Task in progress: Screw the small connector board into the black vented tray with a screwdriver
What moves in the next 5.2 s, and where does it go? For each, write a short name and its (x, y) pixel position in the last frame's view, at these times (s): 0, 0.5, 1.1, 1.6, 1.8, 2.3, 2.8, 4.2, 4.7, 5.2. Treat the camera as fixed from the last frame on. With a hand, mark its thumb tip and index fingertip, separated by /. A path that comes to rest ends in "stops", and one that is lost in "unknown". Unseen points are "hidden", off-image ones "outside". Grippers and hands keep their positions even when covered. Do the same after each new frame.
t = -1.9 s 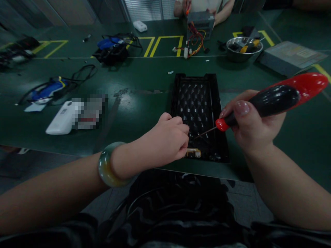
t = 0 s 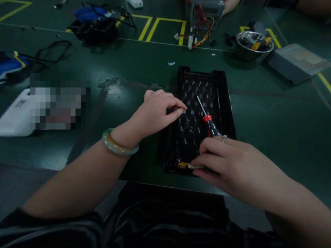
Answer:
small yellow connector board: (191, 166) (190, 165) (203, 149) (202, 149) (204, 147) (195, 161) (190, 166) (189, 167) (193, 168) (193, 168)
left hand: (182, 112)/(185, 111) (183, 114)/(186, 114) (185, 163)/(178, 162) (183, 159)/(179, 162) (182, 160)/(180, 163) (174, 141)/(181, 140) (175, 139)/(180, 139) (176, 140)/(181, 139) (179, 145)/(184, 148) (184, 155)/(189, 157)
right hand: (198, 170)/(197, 167) (198, 164)/(202, 170) (217, 150)/(215, 151) (214, 150)/(213, 151) (216, 148)/(214, 149) (207, 159)/(207, 162) (198, 165)/(200, 169) (196, 165)/(196, 167) (219, 125)/(218, 116) (211, 135)/(213, 119)

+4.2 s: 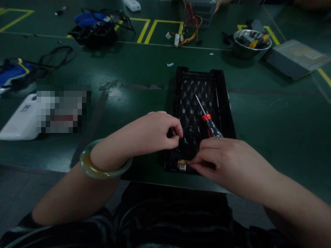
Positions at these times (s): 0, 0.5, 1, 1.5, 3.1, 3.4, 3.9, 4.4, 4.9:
red and black screwdriver: (210, 124) (210, 124) (211, 125) (211, 125) (293, 96) (303, 129) (283, 139) (263, 148) (263, 148)
left hand: (176, 138)/(181, 138) (180, 144)/(184, 147) (184, 153)/(190, 155) (185, 153)/(188, 156) (185, 151)/(194, 152) (181, 151)/(197, 147) (180, 151)/(197, 146) (180, 153)/(180, 156) (177, 156)/(174, 161)
right hand: (196, 163)/(196, 164) (218, 123)/(217, 114) (210, 133)/(213, 118) (209, 137)/(212, 117) (285, 109)/outside unknown

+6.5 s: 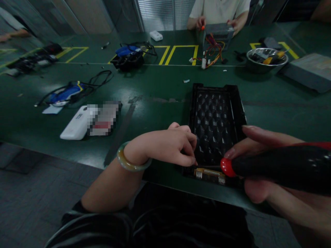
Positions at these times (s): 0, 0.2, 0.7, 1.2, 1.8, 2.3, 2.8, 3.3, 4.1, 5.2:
red and black screwdriver: (266, 166) (270, 160) (281, 156) outside outside (286, 115) (305, 110) (287, 146) (288, 159) (271, 157)
tiny dark screw: hidden hidden hidden hidden hidden hidden (223, 127) (242, 136) (243, 134) (232, 135)
left hand: (195, 163)/(190, 167) (196, 163)/(191, 167) (195, 162)/(192, 167) (194, 161)/(192, 166) (203, 138)/(208, 137) (208, 134)/(206, 135) (224, 129)/(218, 125) (243, 133)/(238, 131) (246, 137)/(244, 125) (230, 139)/(223, 132)
right hand: (240, 192)/(245, 126) (241, 191)/(232, 151) (240, 174)/(231, 152) outside (274, 130)/(303, 116) (250, 129)/(267, 114) (259, 122)/(273, 112) (237, 142)/(235, 130) (242, 138)/(241, 132) (241, 137)/(237, 136)

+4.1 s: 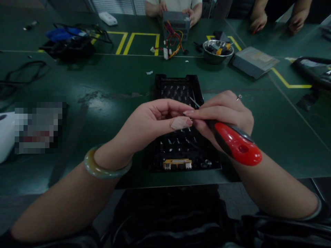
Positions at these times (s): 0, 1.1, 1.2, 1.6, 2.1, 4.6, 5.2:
red and black screwdriver: (223, 135) (215, 136) (215, 136) (226, 122) (250, 103) (282, 116) (278, 111)
tiny dark screw: (191, 119) (185, 122) (186, 122) (184, 121) (194, 157) hidden hidden
left hand: (192, 122)/(193, 110) (184, 126)/(180, 120) (185, 126)/(180, 120) (185, 126)/(182, 120) (192, 159)/(194, 157) (189, 155)/(190, 158) (190, 154)/(190, 158)
right hand: (192, 123)/(188, 118) (191, 123)/(189, 122) (192, 120)/(192, 122) (193, 118)/(197, 113) (209, 101)/(208, 101) unknown

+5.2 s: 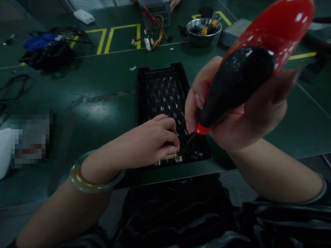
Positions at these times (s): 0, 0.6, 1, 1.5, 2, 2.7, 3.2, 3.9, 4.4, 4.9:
red and black screwdriver: (235, 84) (232, 86) (230, 87) (227, 86) (227, 85) hidden hidden (195, 111) (210, 108) (213, 114)

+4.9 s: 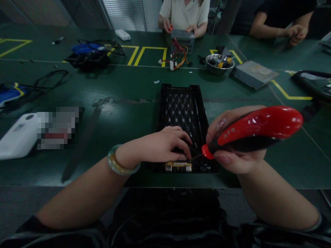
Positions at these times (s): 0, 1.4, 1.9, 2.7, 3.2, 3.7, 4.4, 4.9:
red and black screwdriver: (241, 136) (230, 134) (235, 135) (241, 131) (240, 126) (263, 121) (227, 114) (228, 114)
left hand: (187, 159)/(190, 160) (187, 159)/(190, 160) (187, 159)/(190, 161) (188, 159)/(191, 160) (188, 158)/(190, 160) (188, 159)/(191, 160) (166, 148)/(162, 150) (180, 142)/(178, 150)
right hand: (209, 158)/(223, 128) (221, 160)/(220, 110) (212, 174)/(232, 114) (234, 162)/(228, 126) (210, 156)/(220, 120) (271, 121)/(270, 100) (208, 128)/(218, 104) (210, 129)/(219, 103)

